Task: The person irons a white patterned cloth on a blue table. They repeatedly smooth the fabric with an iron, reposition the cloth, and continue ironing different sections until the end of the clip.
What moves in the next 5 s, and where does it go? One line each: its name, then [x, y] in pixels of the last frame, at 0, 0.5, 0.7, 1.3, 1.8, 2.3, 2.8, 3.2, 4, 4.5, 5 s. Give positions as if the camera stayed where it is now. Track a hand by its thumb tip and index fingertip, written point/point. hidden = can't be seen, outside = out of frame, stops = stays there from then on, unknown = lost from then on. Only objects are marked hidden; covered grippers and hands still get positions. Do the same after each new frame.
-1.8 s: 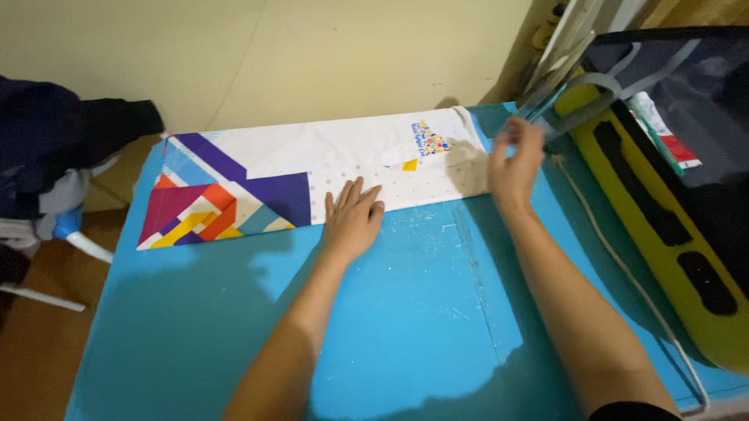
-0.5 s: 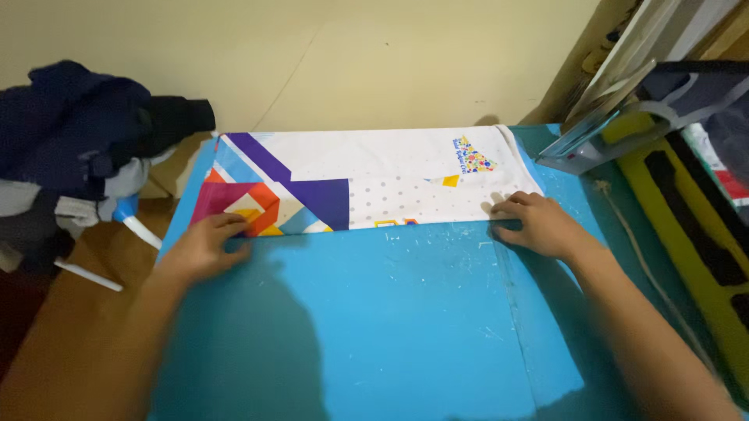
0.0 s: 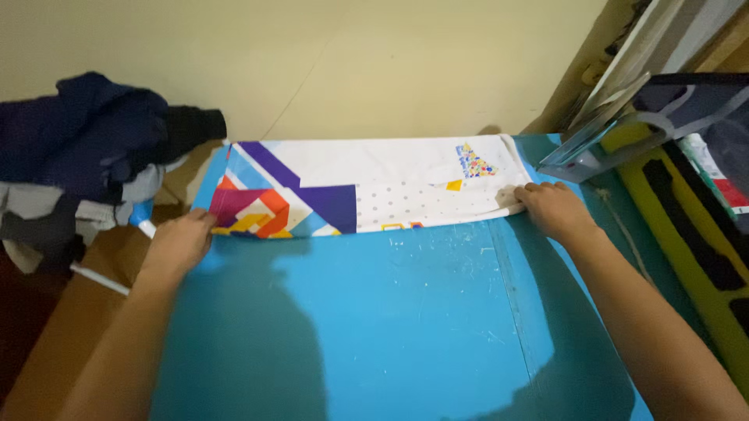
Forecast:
white patterned T-shirt: [372, 182] [376, 212] [375, 233] [375, 236] [383, 235] [377, 242] [383, 245] stops
left hand: [206, 236]/[210, 225] [190, 279]/[197, 266] [177, 294]/[183, 290] [294, 186]/[281, 169] [271, 193]/[254, 180] [276, 181]/[259, 163] [281, 172]/[262, 155] [281, 177]/[254, 163] [292, 177]/[272, 161] [373, 201]/[366, 179] [313, 182]/[285, 170]
right hand: [530, 204]/[520, 196] [545, 262]/[543, 259] [554, 285]/[551, 283] [478, 187]/[481, 176] [503, 189]/[503, 174] [454, 183]/[455, 161] [407, 162]/[406, 149] [409, 159]/[411, 141] [445, 166]/[452, 151] [461, 189]/[470, 167] [482, 190]/[493, 169]

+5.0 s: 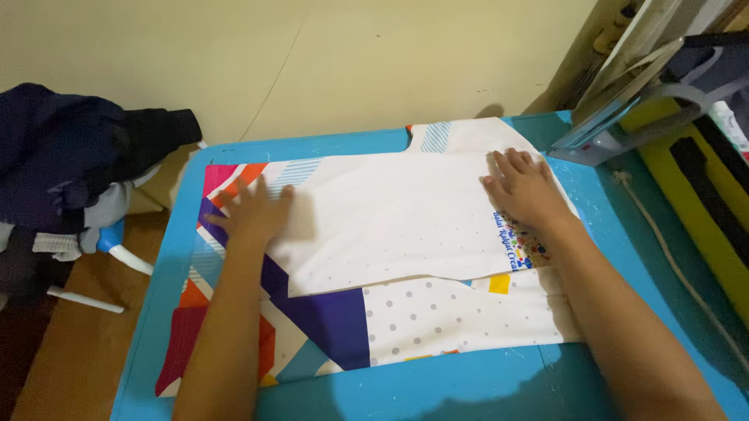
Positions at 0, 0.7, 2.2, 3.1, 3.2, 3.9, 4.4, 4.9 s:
left hand: [290, 189]/[258, 175] [280, 185]/[239, 167] [370, 208]/[348, 178] [529, 202]/[541, 176] [532, 189]/[558, 168] [513, 178]/[524, 178] [539, 175]/[543, 152] [513, 183]/[502, 154]
right hand: [486, 181]/[497, 152] [492, 182]/[500, 156] [520, 197]/[520, 171] [565, 220]/[567, 206] [558, 226]/[560, 209] [558, 215]/[571, 192] [557, 198]/[570, 192] [577, 191]/[580, 193]

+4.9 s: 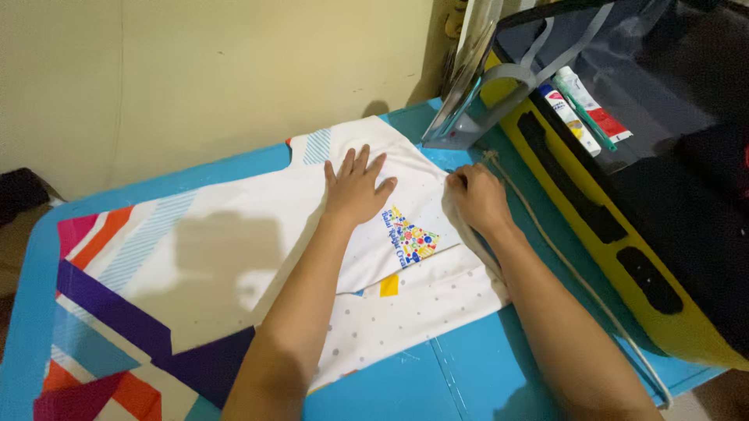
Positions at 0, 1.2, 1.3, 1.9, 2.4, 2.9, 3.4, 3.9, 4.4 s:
white patterned T-shirt: [272, 285] [274, 282] [272, 282] [281, 282] [285, 276] [282, 281] [276, 278] [275, 281] [278, 285]
left hand: [393, 182]/[381, 155] [422, 170]/[412, 142] [421, 167]/[412, 139] [232, 268]/[213, 245] [168, 334]/[132, 302] [174, 321]/[141, 289] [332, 261]/[324, 232] [417, 189]/[417, 168] [434, 187]/[410, 153]
right hand: [450, 180]/[455, 180] [432, 217]/[439, 182] [427, 223]/[432, 185] [412, 238]/[415, 206] [406, 234]/[415, 198] [401, 237]/[407, 203] [436, 213]/[443, 187] [441, 229]/[449, 197] [455, 211]/[465, 183]

